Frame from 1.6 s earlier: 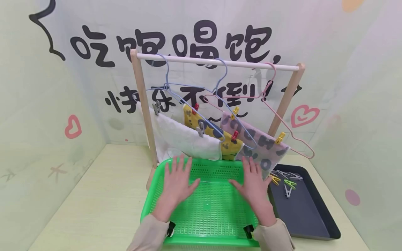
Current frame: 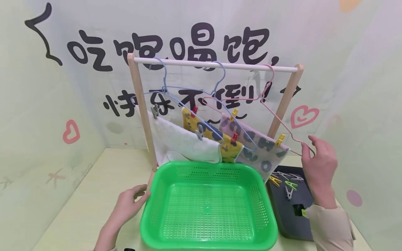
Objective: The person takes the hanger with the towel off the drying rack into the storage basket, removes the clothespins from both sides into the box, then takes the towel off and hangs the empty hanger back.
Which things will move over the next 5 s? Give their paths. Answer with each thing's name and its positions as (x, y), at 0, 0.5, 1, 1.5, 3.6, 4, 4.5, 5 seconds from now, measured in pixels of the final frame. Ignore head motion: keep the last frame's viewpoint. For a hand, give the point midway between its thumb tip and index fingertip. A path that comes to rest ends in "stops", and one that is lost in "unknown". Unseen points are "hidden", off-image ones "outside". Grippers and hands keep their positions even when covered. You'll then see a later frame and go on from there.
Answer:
pink wire hanger: (261, 101) (261, 101) (261, 101) (271, 91) hidden (307, 104) (262, 104) (233, 120)
pink towel with gray letters: (256, 148) (256, 148) (256, 148) (260, 147) hidden (275, 172) (242, 170) (223, 185)
yellow clothespin: (280, 139) (280, 139) (280, 140) (291, 135) hidden (333, 157) (292, 151) (268, 162)
yellow clothespin: (234, 114) (234, 114) (234, 114) (242, 107) hidden (253, 130) (218, 134) (198, 153)
right hand: (300, 139) (289, 137) (286, 138) (299, 132) unknown

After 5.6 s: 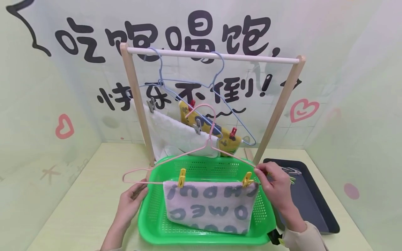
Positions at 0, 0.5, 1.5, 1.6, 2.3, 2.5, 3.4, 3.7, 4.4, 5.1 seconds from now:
pink wire hanger: (209, 146) (206, 153) (201, 159) (201, 158) (200, 169) (203, 171) (201, 168) stops
pink towel with gray letters: (210, 206) (208, 211) (208, 217) stops
yellow clothespin: (247, 180) (244, 185) (245, 191) (245, 191) (243, 200) (245, 203) (243, 199) (250, 188) (282, 182) (283, 202)
yellow clothespin: (182, 178) (181, 184) (179, 198) (178, 198) (178, 205) (180, 207) (179, 204) stops
left hand: (142, 183) (130, 184) (124, 199) (123, 199) (125, 206) (128, 205) (128, 203) unknown
right hand: (250, 170) (244, 175) (243, 181) (243, 181) (241, 185) (241, 185) (238, 193) (246, 184) (275, 180) (275, 196)

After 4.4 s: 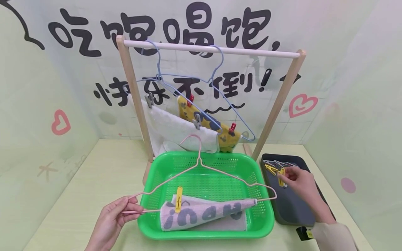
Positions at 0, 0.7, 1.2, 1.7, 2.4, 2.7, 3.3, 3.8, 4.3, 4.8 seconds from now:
yellow clothespin: (281, 177) (282, 197) stops
yellow clothespin: (179, 199) (179, 199) (179, 199) (179, 199) (180, 199) (180, 199) (180, 199) (181, 199) (181, 198) (188, 188)
right hand: (274, 175) (273, 192) (276, 193) (275, 189) (256, 169) (235, 173) (189, 187) (176, 191) (176, 193) (185, 183)

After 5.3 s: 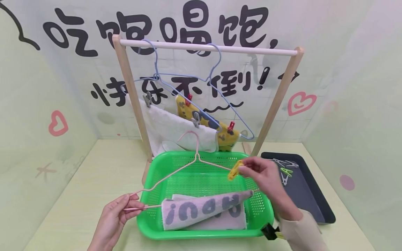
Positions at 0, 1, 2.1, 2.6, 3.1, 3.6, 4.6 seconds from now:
pink wire hanger: (197, 160) (198, 160) (197, 159) (189, 152) (180, 145) (182, 143) (174, 139)
pink towel with gray letters: (205, 211) (205, 210) (205, 211) (204, 206) (201, 198) (201, 196) (197, 184)
yellow clothespin: (236, 170) (280, 176) (274, 182) stops
left hand: (129, 196) (129, 196) (128, 196) (122, 195) (119, 193) (121, 192) (114, 184)
right hand: (234, 166) (275, 176) (267, 177) (268, 177) (262, 168) (229, 173) (230, 186)

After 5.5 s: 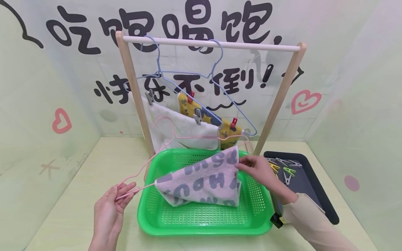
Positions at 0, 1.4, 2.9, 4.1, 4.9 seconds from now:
pink wire hanger: (175, 137) (169, 138) (168, 138) (168, 141) (190, 158)
pink towel with gray letters: (204, 181) (205, 182) (202, 184) (202, 202) (205, 203)
left hand: (115, 182) (112, 182) (111, 182) (110, 185) (118, 194)
right hand: (230, 166) (232, 188) (230, 186) (237, 189) (240, 175)

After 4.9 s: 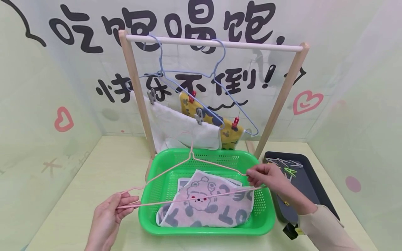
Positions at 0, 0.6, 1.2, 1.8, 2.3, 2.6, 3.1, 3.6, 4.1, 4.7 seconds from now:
pink wire hanger: (192, 158) (210, 163) (242, 172) (281, 166) (308, 153) (318, 138) (306, 98) (293, 79) (287, 87) (283, 86)
left hand: (120, 193) (138, 191) (132, 172) (148, 158) stops
right hand: (242, 175) (258, 188) (295, 203) (343, 210) (379, 200) (386, 190) (357, 155) (330, 129) (319, 135) (302, 130)

